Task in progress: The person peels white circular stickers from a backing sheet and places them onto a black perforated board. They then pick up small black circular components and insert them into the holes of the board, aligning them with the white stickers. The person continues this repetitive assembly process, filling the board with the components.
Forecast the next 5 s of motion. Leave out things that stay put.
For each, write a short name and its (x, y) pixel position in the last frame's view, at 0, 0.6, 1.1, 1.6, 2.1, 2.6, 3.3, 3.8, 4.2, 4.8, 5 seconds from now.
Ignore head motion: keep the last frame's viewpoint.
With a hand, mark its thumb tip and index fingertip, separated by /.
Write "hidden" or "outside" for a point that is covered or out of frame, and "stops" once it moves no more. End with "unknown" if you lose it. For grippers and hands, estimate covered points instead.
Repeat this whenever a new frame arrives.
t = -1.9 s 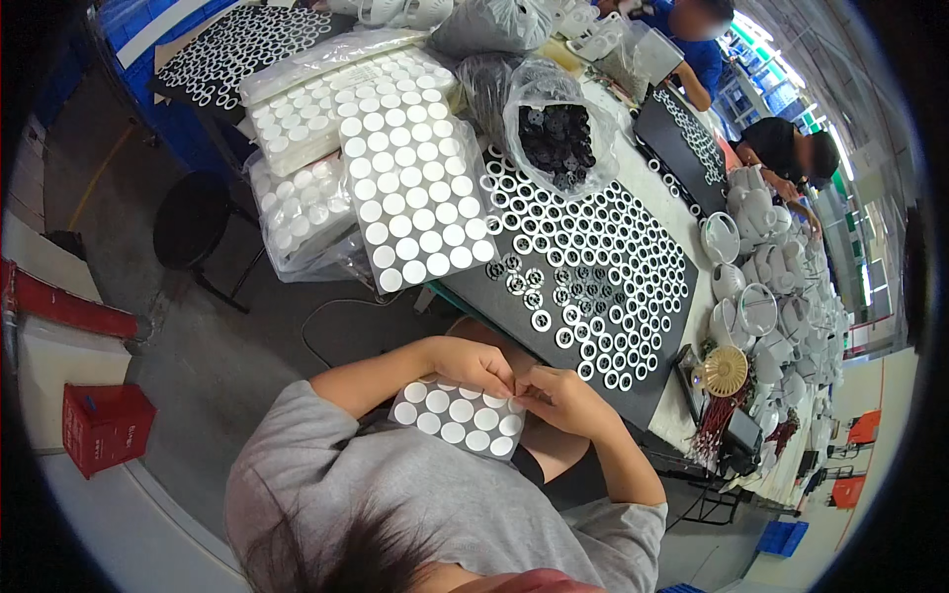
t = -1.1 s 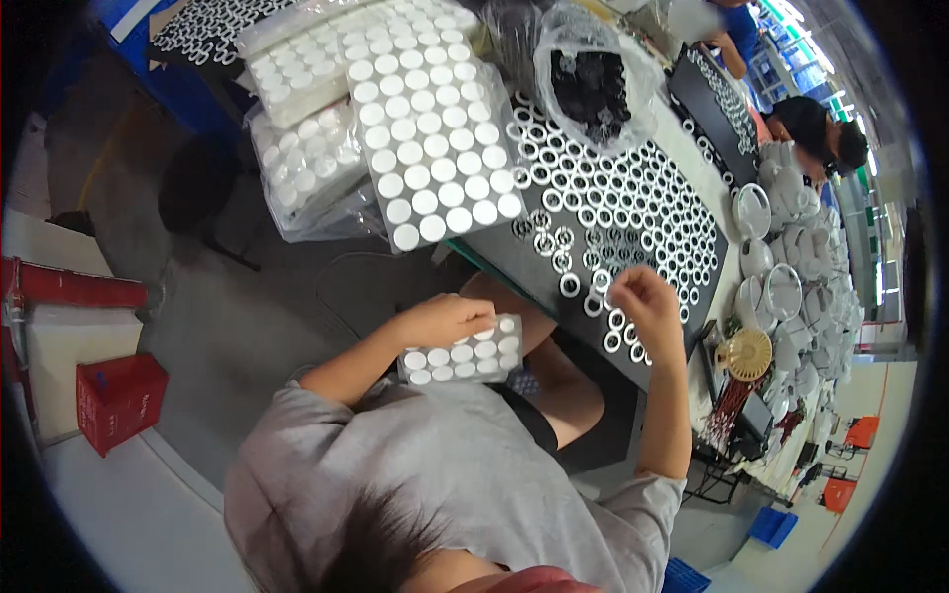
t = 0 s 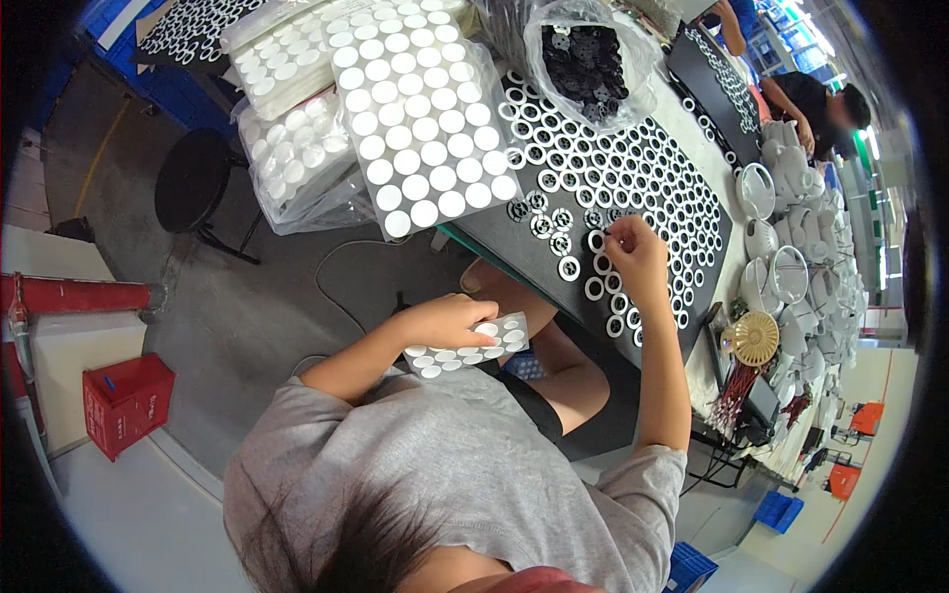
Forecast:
backing sheet of white circular stickers: (467, 345) (470, 347) (468, 361) (485, 361) (482, 363) (480, 368) (491, 354) (490, 346) (491, 349) (505, 367) (503, 371)
white ring sticker: (596, 240) (591, 240) (601, 263) stops
white ring sticker: hidden hidden hidden hidden (531, 348) (531, 348) (622, 256) stops
left hand: (496, 346)/(480, 328) (497, 351)/(483, 333) (507, 358)/(491, 340) (514, 348)/(499, 340) (525, 350)/(508, 347) (516, 341)/(503, 345) (503, 349)/(494, 331) (500, 346)/(494, 327) (499, 351)/(491, 334) (512, 346)/(502, 333) (514, 356)/(501, 346)
right hand: (610, 241)/(613, 232) (604, 247)/(607, 238) (521, 347)/(518, 319) (537, 357)/(540, 338) (532, 353)/(540, 342) (533, 359)/(539, 347) (634, 251)/(637, 252) (629, 248)/(632, 248) (608, 283)/(614, 273) (533, 354)/(532, 323) (541, 358)/(540, 340)

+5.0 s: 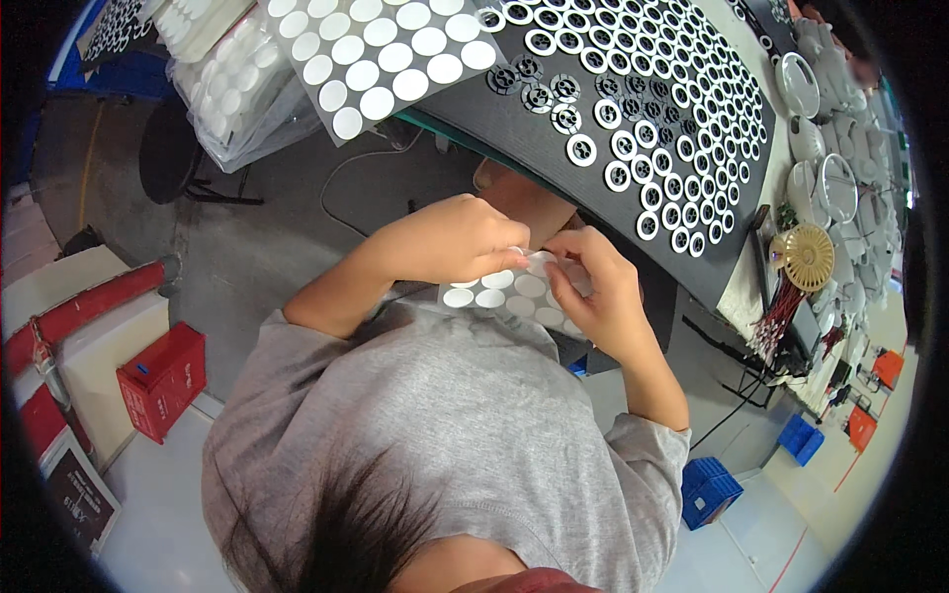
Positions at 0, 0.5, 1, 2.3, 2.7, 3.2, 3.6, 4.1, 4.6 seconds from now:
backing sheet of white circular stickers: (509, 288) (504, 290) (509, 272) (514, 273) (506, 296) (514, 277) (520, 266) (523, 249) (499, 246)
white ring sticker: (540, 261) (541, 265) (685, 148) (668, 136) stops
white ring sticker: hidden hidden hidden hidden hidden (546, 256) (549, 235) (576, 123) (572, 118)
left hand: (521, 268)/(504, 255) (523, 263)/(508, 261) (511, 258)/(500, 250) (506, 275)/(501, 256) (516, 277)/(512, 260) (531, 260)/(516, 258) (513, 216)/(500, 228) (505, 237)/(495, 225) (494, 254)/(493, 237)
right hand: (555, 269)/(552, 246) (556, 278)/(559, 266) (692, 148)/(692, 146) (616, 204)/(624, 178) (538, 268)/(530, 225) (548, 262)/(558, 249) (568, 252)/(576, 232) (595, 123)/(597, 124) (586, 114)/(594, 112)

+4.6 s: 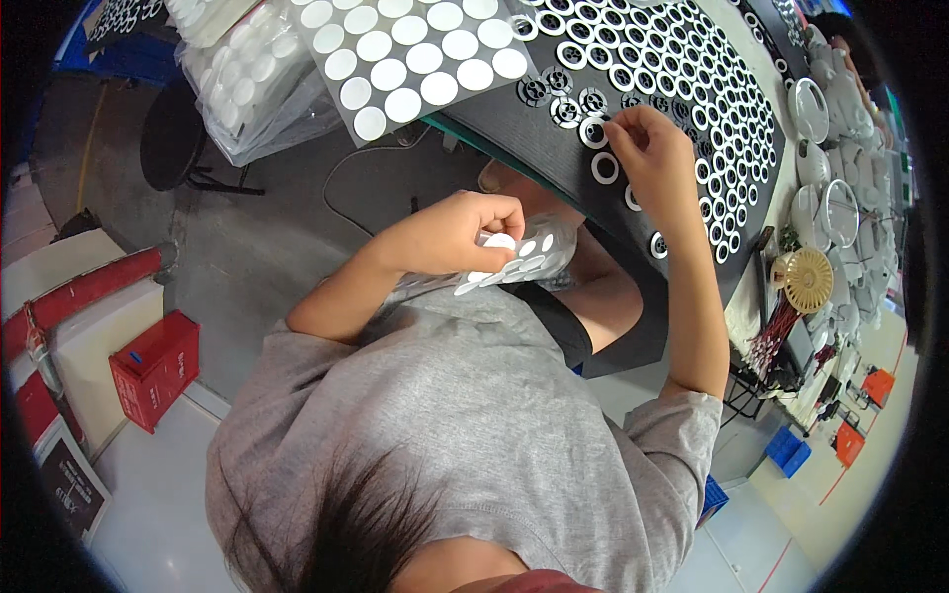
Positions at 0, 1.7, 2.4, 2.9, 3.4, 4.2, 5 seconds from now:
backing sheet of white circular stickers: (516, 256) (523, 264) (534, 267) (525, 268) (533, 248) (523, 261) (509, 274)
white ring sticker: hidden hidden hidden (532, 227) (589, 195) (567, 107) (570, 109)
left hand: (510, 264)/(510, 248) (515, 210)/(521, 243) (508, 240)/(533, 205) (506, 234)/(530, 202) (498, 222)/(506, 217) (510, 263)/(474, 244) (493, 247)/(514, 215)
right hand: (608, 130)/(616, 128) (554, 240)/(560, 215) (542, 217)/(553, 197) (542, 245)/(560, 231) (606, 188)/(615, 179) (586, 101)/(597, 98) (534, 294)/(538, 225)

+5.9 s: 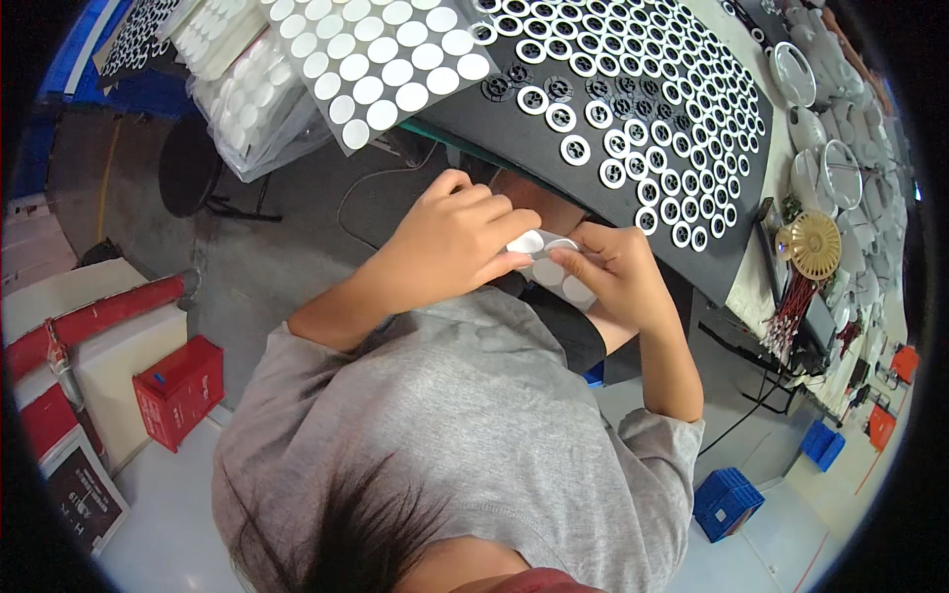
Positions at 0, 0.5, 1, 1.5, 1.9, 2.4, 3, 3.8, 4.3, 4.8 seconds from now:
backing sheet of white circular stickers: (546, 264) (519, 263) (488, 279) (476, 281) (476, 287) (467, 291) (463, 294) (426, 224) (432, 243) (437, 251)
white ring sticker: hidden hidden hidden hidden (532, 265) (530, 271) (530, 275) (542, 137) (508, 86) (506, 91)
left hand: (520, 271)/(526, 229) (505, 246)/(518, 227) (520, 257)/(520, 251) (518, 253)/(513, 250) (517, 254)/(509, 261) (517, 252)/(522, 264) (520, 260)/(523, 269) (444, 187)/(444, 194) (454, 208)/(449, 214) (465, 215)/(458, 222)
right hand: (553, 257)/(566, 255) (559, 264)/(562, 231) (545, 264)/(551, 247) (542, 261)/(551, 254) (541, 270)/(542, 250) (537, 274)/(531, 251) (541, 281)/(541, 263) (558, 136)/(564, 130) (515, 74)/(524, 74) (514, 80)/(523, 77)

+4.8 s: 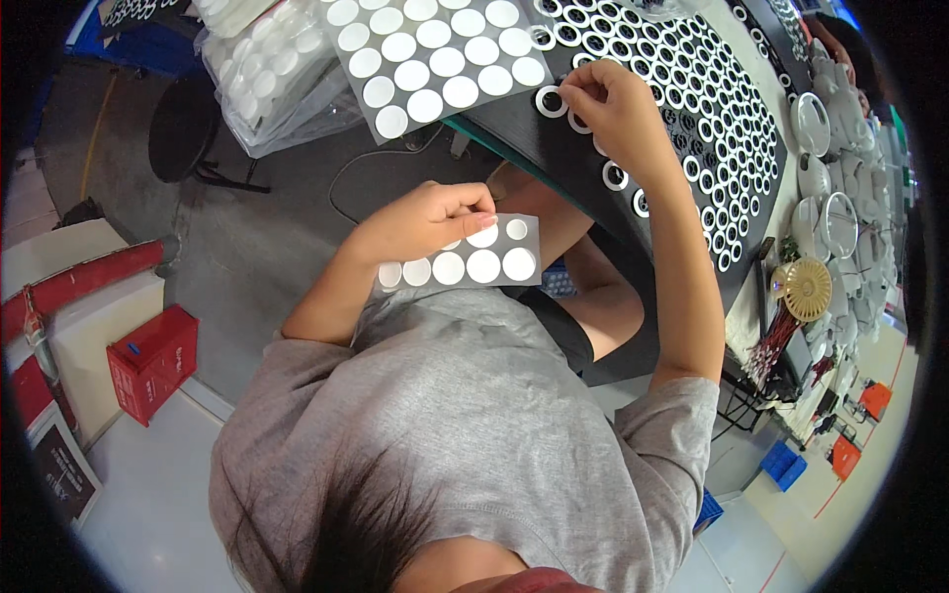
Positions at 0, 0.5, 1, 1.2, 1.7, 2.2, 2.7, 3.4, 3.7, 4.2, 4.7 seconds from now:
backing sheet of white circular stickers: (458, 255) (461, 259) (462, 264) (464, 265) (469, 283) (478, 296) (476, 301) (492, 316) (493, 317) (500, 292) (497, 265)
white ring sticker: hidden hidden hidden hidden hidden hidden hidden (539, 303) (542, 304) (571, 285) (625, 124)
left hand: (493, 223)/(481, 227) (497, 228)/(485, 232) (498, 254)/(487, 234) (495, 265)/(484, 237) (515, 274)/(506, 250) (523, 290)/(507, 276) (511, 298)/(497, 287) (508, 305)/(516, 302) (516, 302)/(527, 302) (514, 277)/(519, 275) (497, 251)/(497, 252)
right hand: (563, 92)/(569, 90) (565, 87)/(571, 84) (556, 117)/(565, 102) (559, 153)/(568, 130) (529, 267)/(538, 239) (550, 285)/(547, 266) (541, 299)/(538, 275) (543, 305)/(537, 290) (548, 309)/(546, 293) (588, 285)/(591, 272) (641, 123)/(641, 123)

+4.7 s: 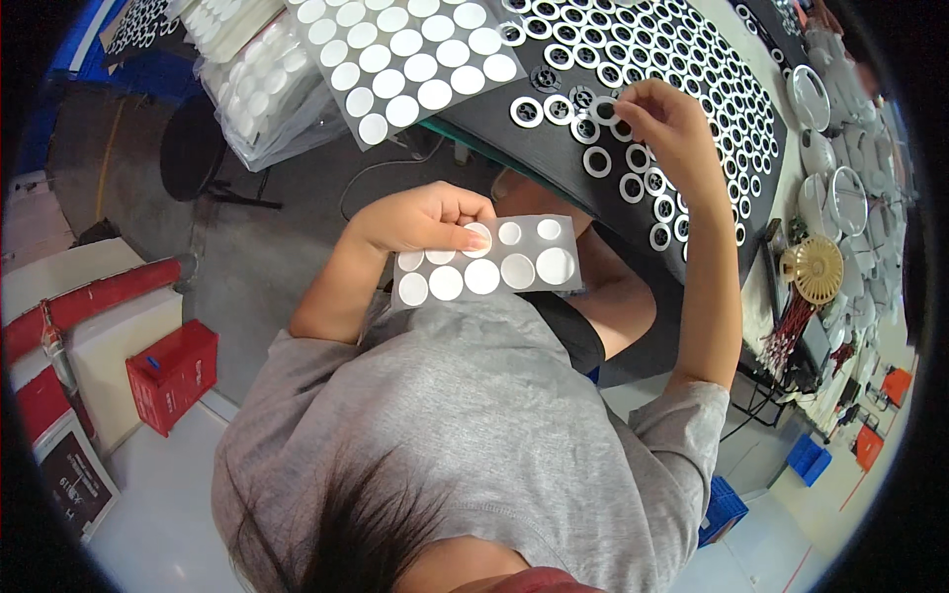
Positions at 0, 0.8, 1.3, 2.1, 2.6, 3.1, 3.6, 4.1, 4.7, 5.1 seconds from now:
backing sheet of white circular stickers: (485, 261) (485, 269) (492, 274) (507, 278) (493, 279) (500, 239) (491, 257) (495, 257) (495, 266) (520, 267)
white ring sticker: (605, 110) (584, 94) stops
white ring sticker: hidden hidden hidden (536, 264) (533, 261) (559, 219) (551, 77) stops
left hand: (482, 247)/(486, 248) (489, 255)/(490, 256) (494, 265)/(491, 260) (513, 268)/(504, 260) (516, 258)/(505, 256) (479, 209)/(471, 217) (473, 239)/(470, 234) (476, 237)/(474, 232) (494, 236)/(490, 233) (512, 254)/(501, 244)
right hand: (621, 107)/(622, 108) (600, 89)/(602, 79) (558, 169)/(559, 136) (546, 270)/(549, 256) (545, 266)/(551, 254) (572, 224)/(576, 208) (566, 71)/(570, 70) (561, 68)/(569, 68) (506, 238)/(498, 188) (541, 259)/(542, 211)

